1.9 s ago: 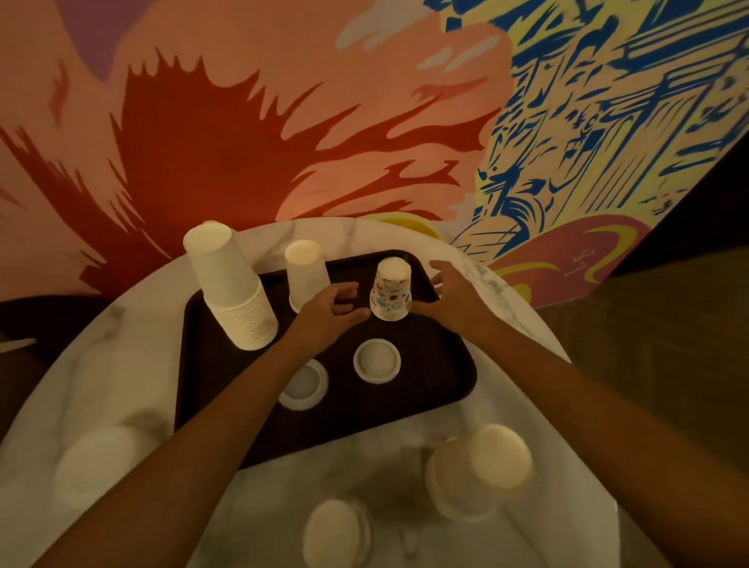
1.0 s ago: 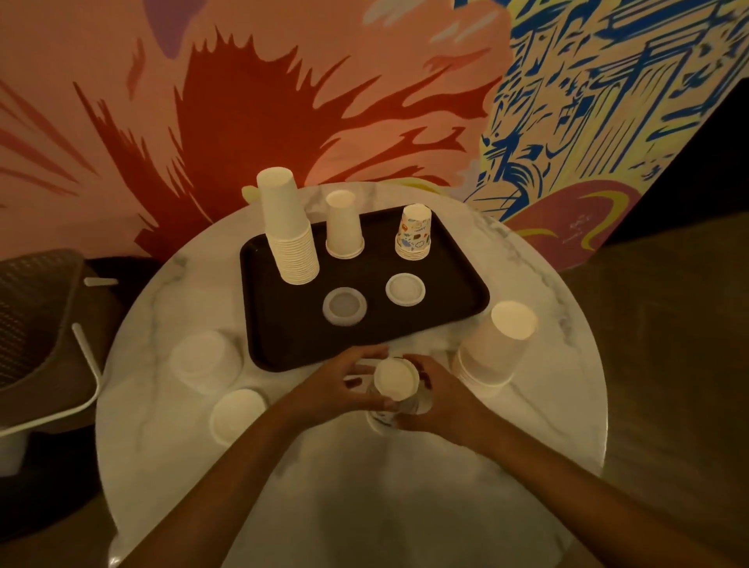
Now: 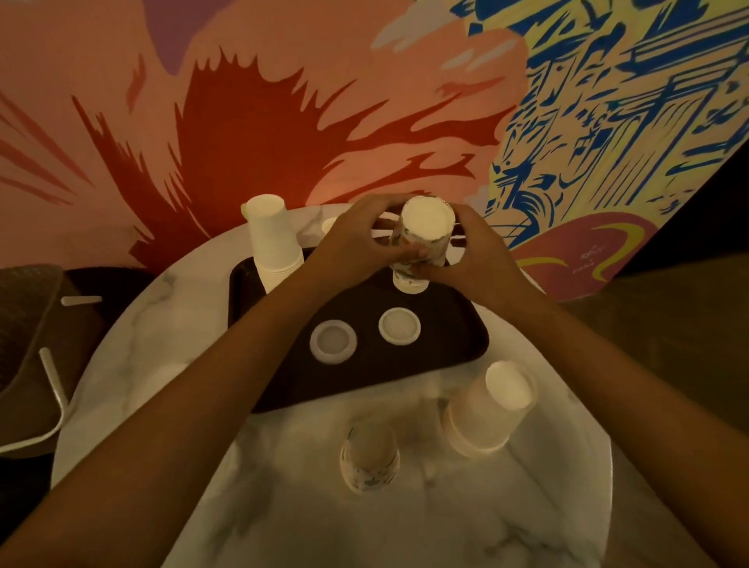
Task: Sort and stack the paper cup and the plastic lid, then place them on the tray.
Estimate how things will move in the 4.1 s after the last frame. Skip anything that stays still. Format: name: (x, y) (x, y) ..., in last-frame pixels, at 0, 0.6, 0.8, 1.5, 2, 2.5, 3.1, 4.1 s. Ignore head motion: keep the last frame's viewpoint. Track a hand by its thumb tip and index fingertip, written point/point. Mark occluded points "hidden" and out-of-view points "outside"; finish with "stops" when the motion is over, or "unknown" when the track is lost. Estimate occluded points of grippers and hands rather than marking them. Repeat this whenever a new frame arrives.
patterned paper cups: (423, 234) (417, 257) (415, 264) (408, 272) (408, 272) (408, 272) hidden hidden
patterned paper cups: (370, 454) (370, 454) (370, 454) (370, 454) (375, 447) (383, 438) (415, 296) (415, 254)
left hand: (421, 246)/(413, 191) (418, 259)/(404, 238) (413, 266)/(400, 250) (363, 374)/(371, 361) (366, 475)/(370, 412) (370, 468)/(373, 403) (413, 296)/(416, 235) (416, 248)/(405, 223)
right hand: (406, 265)/(424, 204) (412, 269)/(425, 240) (407, 280)/(421, 253) (412, 355)/(417, 310) (348, 498)/(354, 432) (351, 489)/(365, 411) (394, 328)/(407, 253) (402, 273)/(419, 233)

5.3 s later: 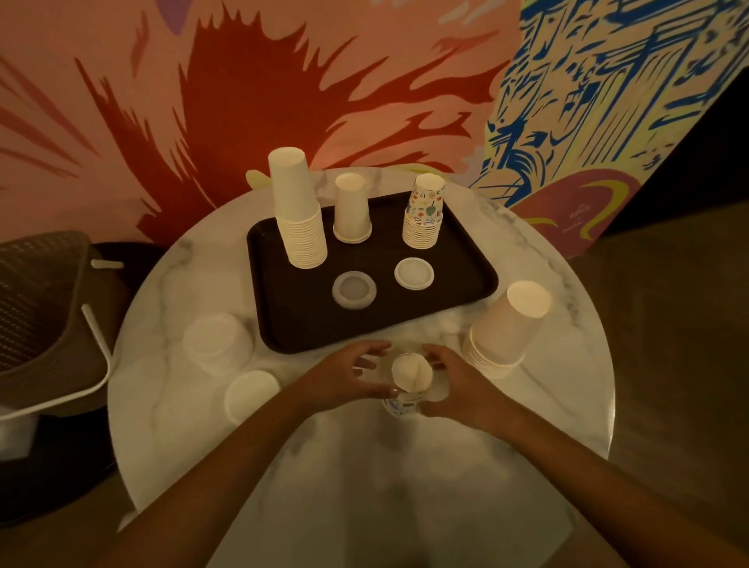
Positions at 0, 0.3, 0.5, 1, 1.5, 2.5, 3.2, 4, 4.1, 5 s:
stack of patterned paper cups: (407, 382) (409, 376) (411, 360) (448, 193) (435, 164) (426, 205) stops
short stack of white paper cups: (507, 328) (507, 328) (507, 328) (507, 328) (507, 328) (507, 328) (489, 328) (431, 269) (420, 235) (352, 188)
left hand: (398, 390)/(394, 341) (406, 392)/(404, 348) (405, 373)/(400, 331) (448, 187)/(443, 144) (442, 158)/(428, 133) (459, 258)/(458, 235) (504, 332)/(494, 282) (448, 265)/(432, 211) (432, 226)/(421, 173) (355, 166)/(347, 147)
right hand: (413, 411)/(418, 346) (389, 417)/(396, 364) (394, 394)/(403, 336) (441, 221)/(443, 161) (433, 184)/(435, 148) (487, 247)/(481, 225) (491, 346)/(479, 289) (431, 292)/(429, 224) (421, 256)/(415, 189) (346, 186)/(351, 155)

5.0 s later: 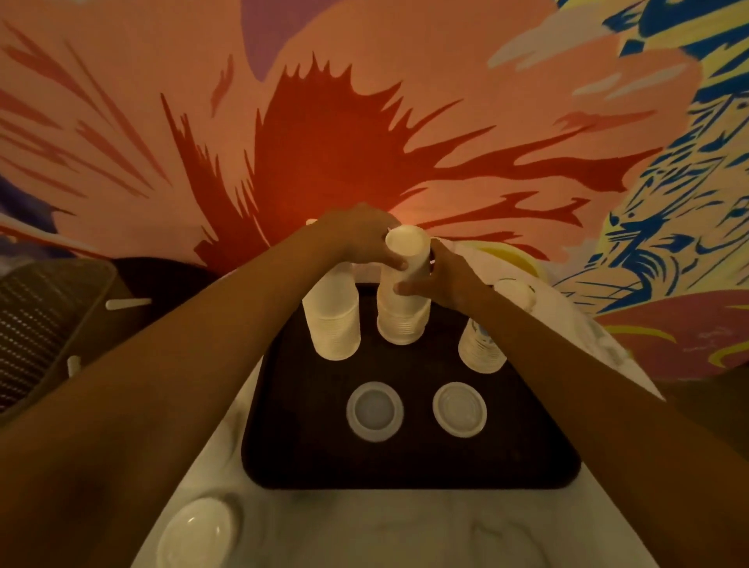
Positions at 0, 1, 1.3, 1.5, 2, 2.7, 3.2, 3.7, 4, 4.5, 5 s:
white plastic lids: (197, 535) (197, 535) (197, 535) (197, 535) (200, 539) (203, 543) (404, 504) (466, 396) (460, 406) (468, 413) (468, 413)
left hand: (410, 264)/(409, 233) (279, 400)/(288, 350) (160, 518)/(174, 499) (144, 543)/(158, 521) (168, 553)/(177, 546) (172, 563)/(186, 531) (379, 515)/(372, 479) (452, 406)/(440, 388) (447, 412)/(435, 399) (439, 422)/(421, 401) (222, 419)/(233, 402)
right hand: (394, 284)/(414, 241) (349, 404)/(379, 339) (257, 490)/(282, 441) (214, 527)/(239, 490) (210, 535)/(241, 512) (217, 549)/(246, 518) (419, 516)/(435, 489) (485, 398)/(489, 388) (478, 400)/(479, 395) (484, 396)/(498, 374) (321, 427)/(335, 410)

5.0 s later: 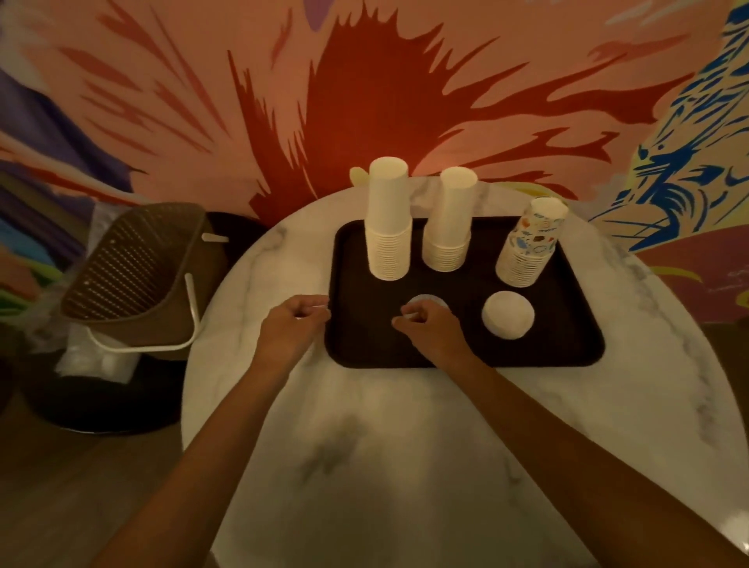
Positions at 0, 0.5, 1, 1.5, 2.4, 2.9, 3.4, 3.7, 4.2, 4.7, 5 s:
stack of translucent plastic lids: (286, 337) (286, 337) (281, 335) (355, 306) (429, 308) (423, 307) (423, 307) (423, 307) (423, 307) (423, 307) hidden
stack of translucent plastic lids: hidden hidden hidden hidden (292, 347) (292, 347) (292, 347) (288, 345) (283, 346) (390, 313) (432, 296)
left hand: (324, 305)/(327, 297) (265, 326)/(262, 320) (264, 328)/(263, 323) (334, 292)/(334, 285) (415, 300)/(409, 297) (335, 286)/(341, 285) (262, 342)/(261, 337) (271, 345)/(272, 337) (264, 348)/(265, 338) (369, 311)/(368, 300) (414, 296)/(411, 286)
right hand: (394, 316)/(402, 308) (300, 319)/(314, 325) (294, 326)/(305, 325) (372, 303)/(385, 296) (446, 307)/(453, 306) (409, 297)/(423, 285) (293, 336)/(312, 321) (292, 339)/(313, 327) (289, 344)/(305, 337) (398, 318)/(415, 309) (443, 298)/(454, 292)

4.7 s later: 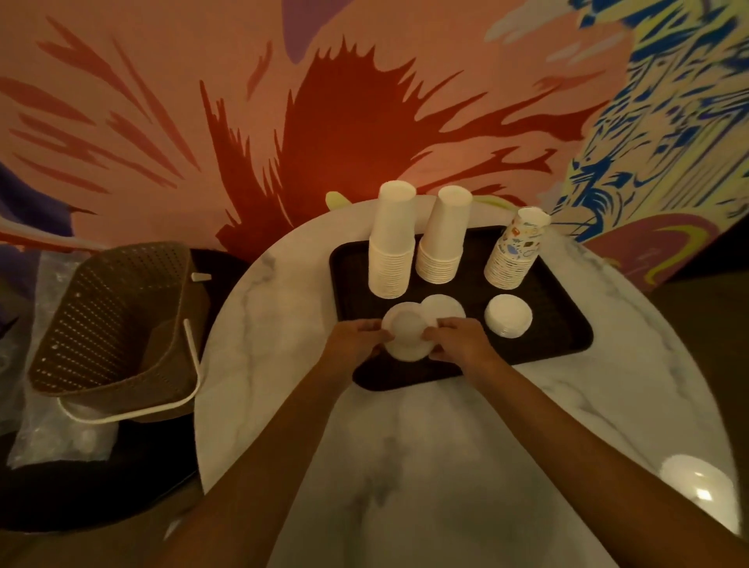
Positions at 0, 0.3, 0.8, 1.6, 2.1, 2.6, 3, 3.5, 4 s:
stack of patterned paper cups: (516, 247) (516, 247) (516, 247) (516, 247) (516, 247) (513, 247) (491, 238) (493, 227) (493, 227)
stack of translucent plastic lids: (408, 330) (443, 308) stops
left hand: (391, 331)/(383, 320) (429, 310)/(421, 301) (430, 308)/(418, 307) (406, 269)/(400, 263) (391, 226)/(382, 218) (419, 204)/(385, 174) (410, 203)/(371, 180) (412, 205)/(382, 180) (386, 207)/(360, 196)
right hand: (420, 334)/(429, 322) (456, 308)/(460, 302) (455, 306)/(458, 304) (468, 271)/(477, 265) (462, 228)/(469, 212) (511, 242)/(524, 207) (491, 231)/(499, 203) (469, 200)/(488, 164) (436, 223)/(448, 188)

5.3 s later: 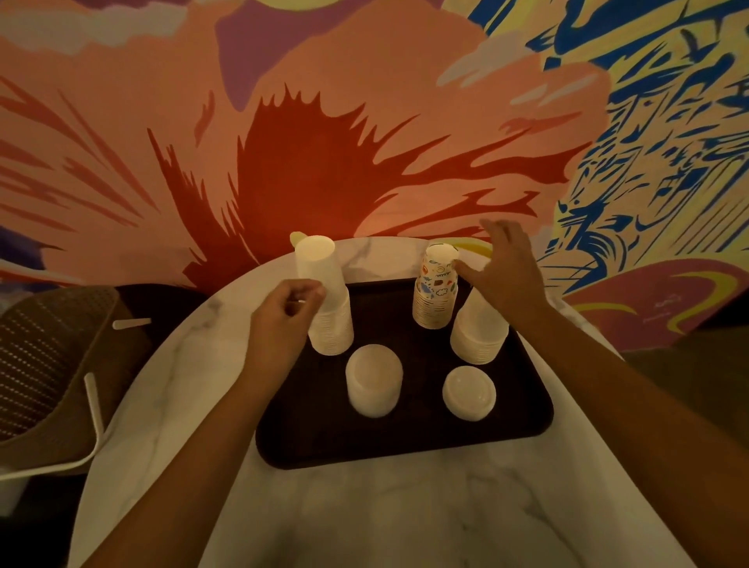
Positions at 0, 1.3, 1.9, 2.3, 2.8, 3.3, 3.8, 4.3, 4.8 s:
stack of patterned paper cups: (437, 286) (379, 306) (368, 311) (368, 311) (368, 311) (373, 310) (316, 305) stops
tall stack of white paper cups: (324, 295) (318, 273) (323, 266) (322, 264) (382, 257) (401, 266) (394, 282) (394, 288) (401, 290)
left hand: (322, 284)/(319, 279) (327, 249)/(299, 218) (303, 248)/(284, 231) (296, 281)/(288, 268) (330, 287)/(321, 271) (388, 306)/(367, 275) (324, 296)/(308, 265) stops
right hand: (455, 258)/(485, 214) (367, 298)/(386, 260) (350, 233)/(373, 216) (299, 247)/(329, 214) (365, 244)/(394, 216) (383, 245)/(417, 220) (376, 262)/(407, 230) (377, 283)/(405, 242) (384, 285)/(411, 241)

